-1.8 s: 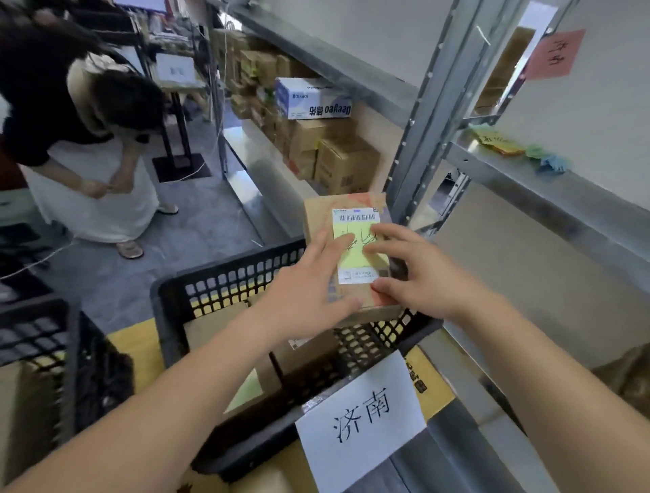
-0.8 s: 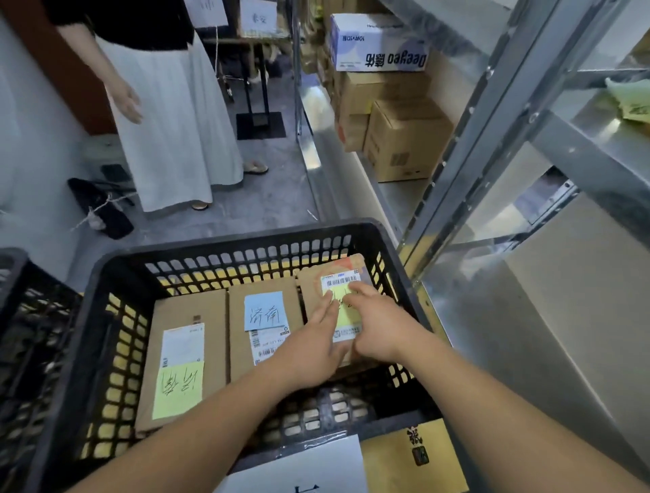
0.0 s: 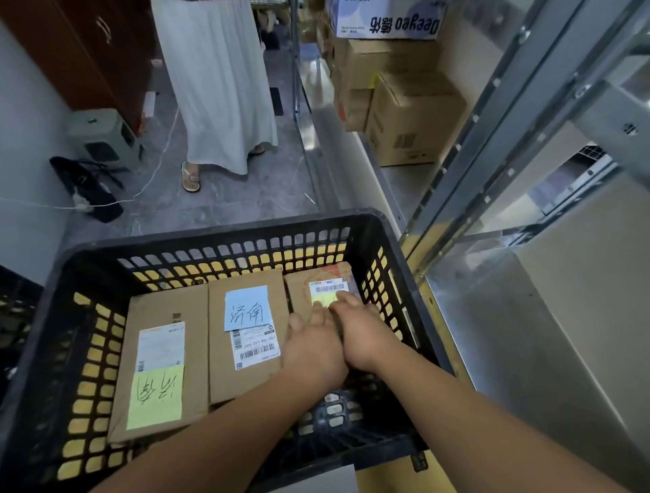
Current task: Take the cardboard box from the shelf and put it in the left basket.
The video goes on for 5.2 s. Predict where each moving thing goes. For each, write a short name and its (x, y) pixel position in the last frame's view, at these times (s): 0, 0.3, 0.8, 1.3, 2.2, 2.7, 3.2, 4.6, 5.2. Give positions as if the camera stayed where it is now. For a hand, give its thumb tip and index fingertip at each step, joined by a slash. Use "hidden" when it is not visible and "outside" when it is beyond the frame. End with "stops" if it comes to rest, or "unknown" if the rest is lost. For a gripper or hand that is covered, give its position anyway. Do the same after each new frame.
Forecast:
cardboard box with green leaf tape and yellow note: hidden hidden hidden hidden hidden hidden outside outside (87, 462)
left hand: (336, 349)/(327, 304) (337, 347)/(326, 309) (394, 374)/(390, 315) outside unknown
right hand: (341, 334)/(330, 303) (337, 344)/(330, 304) (424, 393)/(439, 340) outside unknown

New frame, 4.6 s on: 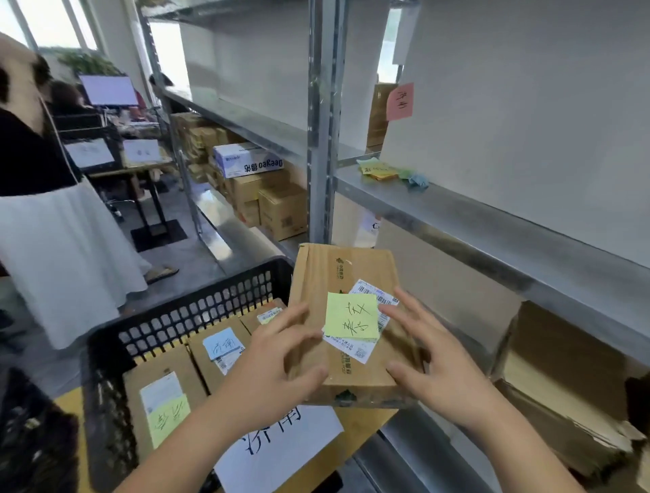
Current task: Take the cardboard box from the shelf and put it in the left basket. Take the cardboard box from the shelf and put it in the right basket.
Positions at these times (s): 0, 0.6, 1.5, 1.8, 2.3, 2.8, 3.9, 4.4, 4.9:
cardboard box with green leaf tape and yellow note: (350, 320) (177, 358) outside outside outside outside outside stops
left hand: (329, 367)/(328, 331) (143, 433)/(130, 390) outside outside outside outside outside outside/(160, 436) (430, 477)/(425, 396)
right hand: (387, 365)/(375, 307) (219, 387)/(187, 369) outside outside outside outside outside outside/(189, 440) (432, 466)/(445, 407)

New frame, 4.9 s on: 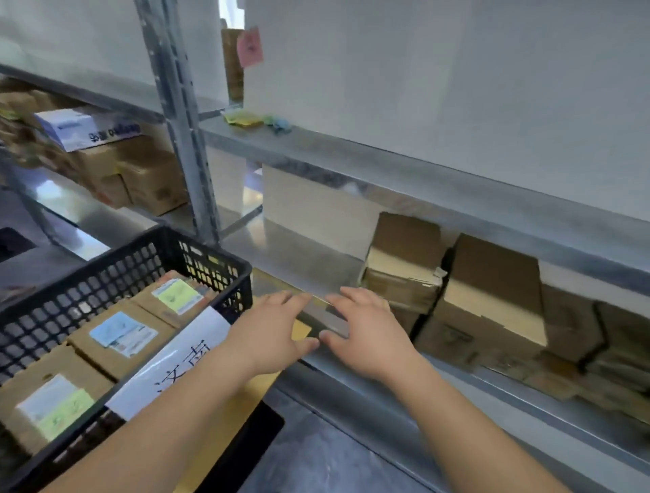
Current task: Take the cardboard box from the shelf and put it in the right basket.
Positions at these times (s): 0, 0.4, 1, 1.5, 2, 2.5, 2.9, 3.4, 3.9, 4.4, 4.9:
plain cardboard box with yellow note at the corner: (404, 259) (404, 259) (403, 264) (387, 269) (346, 288) (294, 328) (144, 303) outside outside outside outside
left hand: (321, 338)/(312, 288) (381, 277)/(380, 241) (388, 258)/(387, 248) (376, 279)/(370, 251) (334, 308)/(304, 235) (268, 313)/(237, 261) (105, 314)/(87, 324) outside outside outside (8, 352)/outside
right hand: (321, 330)/(326, 291) (398, 263)/(414, 244) (413, 268)/(419, 243) (395, 263)/(397, 244) (351, 286)/(372, 209) (297, 288)/(308, 241) (190, 277)/(208, 257) outside outside outside (47, 331)/(12, 308)

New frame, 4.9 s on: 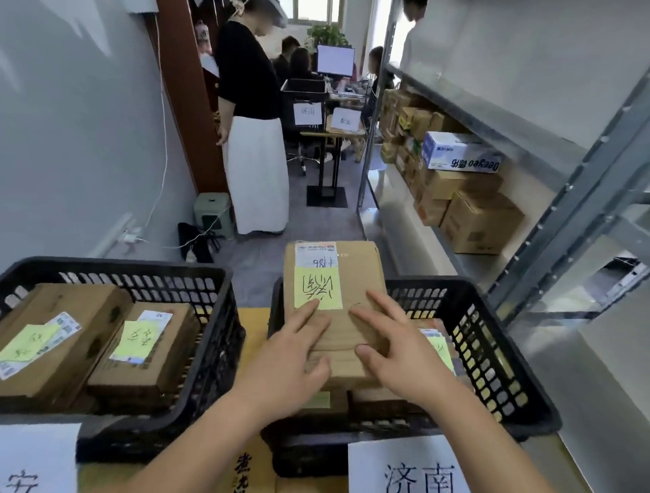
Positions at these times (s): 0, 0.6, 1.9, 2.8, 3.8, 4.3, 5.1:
plain cardboard box with yellow note at the corner: (335, 310) (322, 348) stops
left hand: (332, 353)/(330, 309) (323, 382)/(319, 348) (370, 388)/(384, 344) outside outside outside outside
right hand: (357, 348)/(350, 309) (338, 375)/(331, 339) (398, 392)/(416, 349) outside outside outside outside

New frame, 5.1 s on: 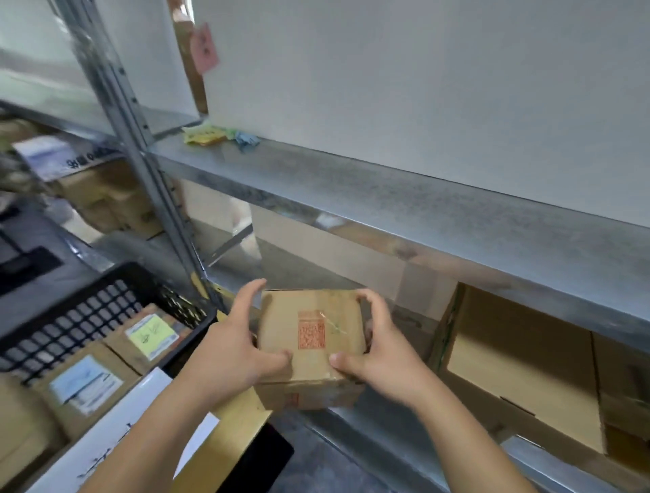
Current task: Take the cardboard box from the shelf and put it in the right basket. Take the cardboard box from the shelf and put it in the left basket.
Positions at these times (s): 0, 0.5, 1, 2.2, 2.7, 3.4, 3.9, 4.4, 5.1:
cardboard box with red lettering and blue note: (310, 346) (260, 346) (153, 363) (79, 354) (69, 369) (60, 355) (57, 363) stops
flat cardboard mailer box with blue note: (526, 366) (526, 366) (526, 366) (526, 366) (526, 366) (526, 366) (526, 366) (526, 366) (511, 368)
left hand: (290, 355)/(270, 282) (224, 386)/(211, 385) (91, 472)/(13, 372) (49, 371)/(8, 343) (46, 371)/(4, 356) (65, 364)/(55, 326) (227, 368)/(235, 312) (427, 371)/(428, 315) (492, 365)/(480, 352)
right hand: (327, 357)/(349, 293) (287, 356)/(298, 351) (152, 439)/(105, 341) (80, 349)/(55, 325) (75, 354)/(49, 335) (86, 346)/(88, 310) (254, 360)/(269, 316) (446, 360)/(457, 316) (528, 399)/(570, 349)

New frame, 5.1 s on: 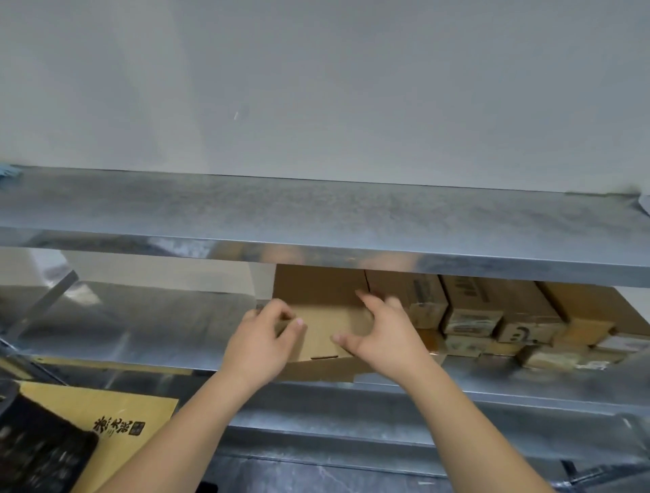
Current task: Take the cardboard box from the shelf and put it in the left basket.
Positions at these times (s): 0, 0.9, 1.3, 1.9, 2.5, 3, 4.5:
flat cardboard mailer box with blue note: (323, 317) (51, 425) outside outside outside outside hidden
left hand: (304, 321)/(296, 314) (14, 457)/outside outside outside outside outside unknown
right hand: (330, 336)/(357, 286) (59, 427)/(127, 301) outside outside outside outside unknown

